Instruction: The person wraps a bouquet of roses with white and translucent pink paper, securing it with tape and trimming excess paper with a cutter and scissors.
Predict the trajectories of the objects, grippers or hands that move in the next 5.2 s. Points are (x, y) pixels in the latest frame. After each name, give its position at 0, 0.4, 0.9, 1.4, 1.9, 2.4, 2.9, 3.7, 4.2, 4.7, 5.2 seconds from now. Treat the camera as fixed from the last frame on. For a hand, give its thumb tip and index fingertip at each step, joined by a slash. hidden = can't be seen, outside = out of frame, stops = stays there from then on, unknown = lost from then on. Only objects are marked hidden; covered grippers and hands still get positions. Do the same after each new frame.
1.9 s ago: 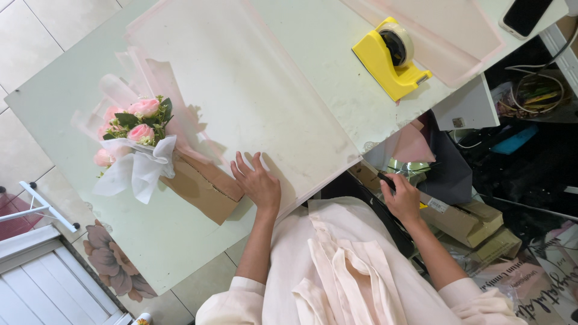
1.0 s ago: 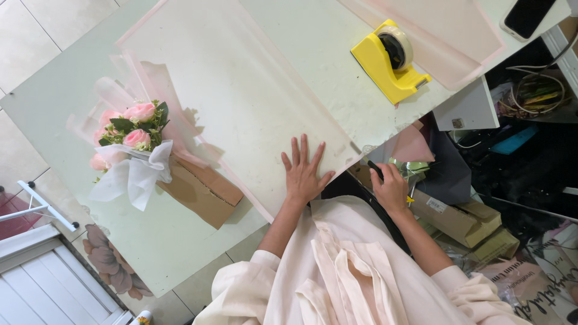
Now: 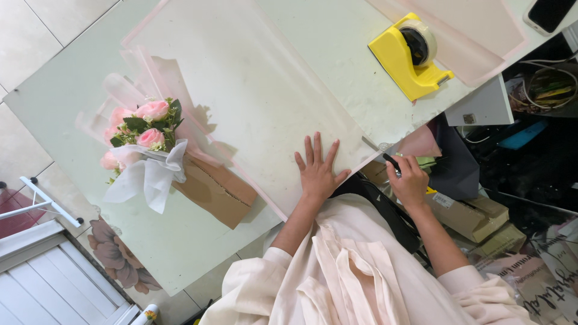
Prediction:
black and yellow cutter: (392, 162) (392, 157) (365, 90) (367, 128) (372, 138) (390, 147) (419, 170) (396, 156) (390, 147) (388, 145) (383, 140)
translucent pink wrapping sheet: (251, 99) (251, 99) (251, 99) (251, 99) (249, 94) (265, 113) (277, 118) (275, 113) stops
left hand: (352, 176)/(338, 146) (352, 176)/(338, 146) (352, 176)/(339, 146) (352, 176)/(340, 146) (362, 190)/(337, 144) (334, 206)/(338, 199) (337, 192)/(334, 194) (345, 188)/(334, 150) (347, 186)/(334, 151) (344, 183)/(333, 150) unknown
right hand: (388, 166)/(393, 163) (387, 162)/(393, 158) (362, 97)/(366, 94) (355, 145)/(368, 137) (360, 155)/(361, 157) (372, 166)/(375, 166) (416, 176)/(410, 173) (392, 164)/(392, 156) (386, 155)/(387, 147) (385, 152)/(385, 145) (382, 147)/(382, 141)

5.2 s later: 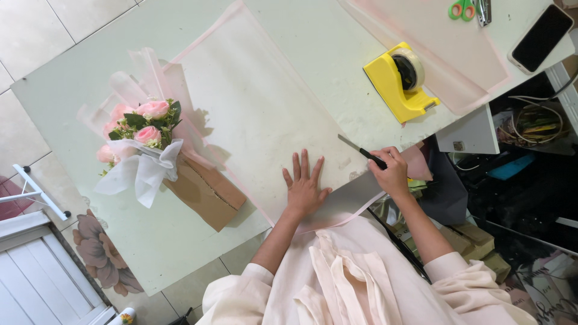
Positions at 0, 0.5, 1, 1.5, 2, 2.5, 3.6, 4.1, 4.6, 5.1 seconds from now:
black and yellow cutter: (372, 158) (356, 131) (300, 54) (308, 22) (328, 49) stops
translucent pink wrapping sheet: (275, 123) (275, 123) (275, 123) (275, 123) (284, 113) (333, 73) (247, 151) (281, 120) (300, 120) (288, 132)
right hand: (372, 165)/(372, 158) (357, 138)/(357, 131) (301, 64)/(301, 59) (315, 33)/(315, 28) (321, 108)/(325, 104) (344, 77)/(305, 60) (346, 127)/(347, 121) (364, 127)/(351, 120) (307, 180)/(294, 173) (311, 129)/(310, 111)

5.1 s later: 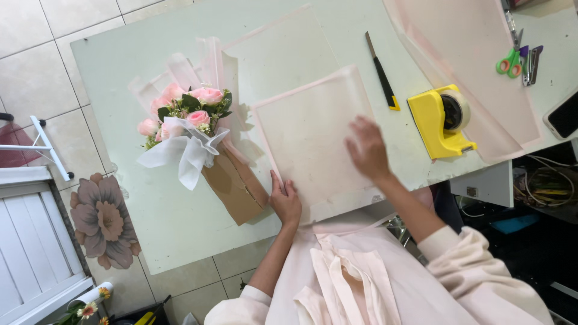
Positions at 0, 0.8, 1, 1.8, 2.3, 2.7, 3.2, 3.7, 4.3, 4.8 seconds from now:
black and yellow cutter: (382, 75) (372, 120) (370, 144) (416, 192) (395, 199) (406, 211) (396, 202) (399, 196) (381, 86) (389, 101)
left hand: (289, 187)/(273, 175) (284, 194)/(268, 184) (283, 194)/(268, 183) (356, 180)/(362, 160) (355, 182)/(366, 163) (355, 184)/(365, 163) (360, 184)/(370, 162) (364, 184)/(370, 161) (367, 181)/(372, 158) (361, 173)/(364, 156)
right hand: (347, 147)/(349, 129) (368, 144)/(378, 139) (361, 169)/(372, 158) (409, 200)/(410, 210) (391, 208)/(397, 204) (401, 219)/(406, 216) (393, 210)/(398, 206) (395, 203)/(401, 200) (382, 95)/(387, 93) (380, 141)/(383, 139)

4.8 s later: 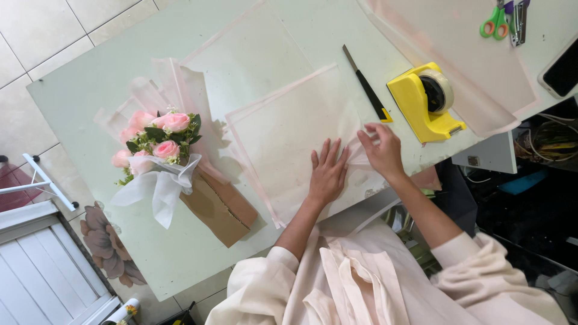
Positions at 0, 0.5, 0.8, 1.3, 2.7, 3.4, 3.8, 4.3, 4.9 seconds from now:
translucent pink wrapping sheet: (305, 144) (319, 114) (305, 148) (307, 145) (298, 144) (295, 145) stops
left hand: (347, 171)/(349, 152) (293, 183)/(299, 157) (275, 204)/(245, 184) (293, 198)/(274, 178) (314, 178)/(303, 155) (310, 178)/(304, 157) (321, 185)/(314, 162) (317, 180)/(303, 158) (328, 181)/(308, 152)
right hand: (361, 136)/(365, 131) (344, 176)/(340, 173) (352, 177)/(359, 161) (301, 207)/(294, 199) (328, 150)/(329, 148) (338, 180)/(334, 175) (339, 181)/(334, 167) (347, 172)/(330, 165) (353, 179)/(333, 172)

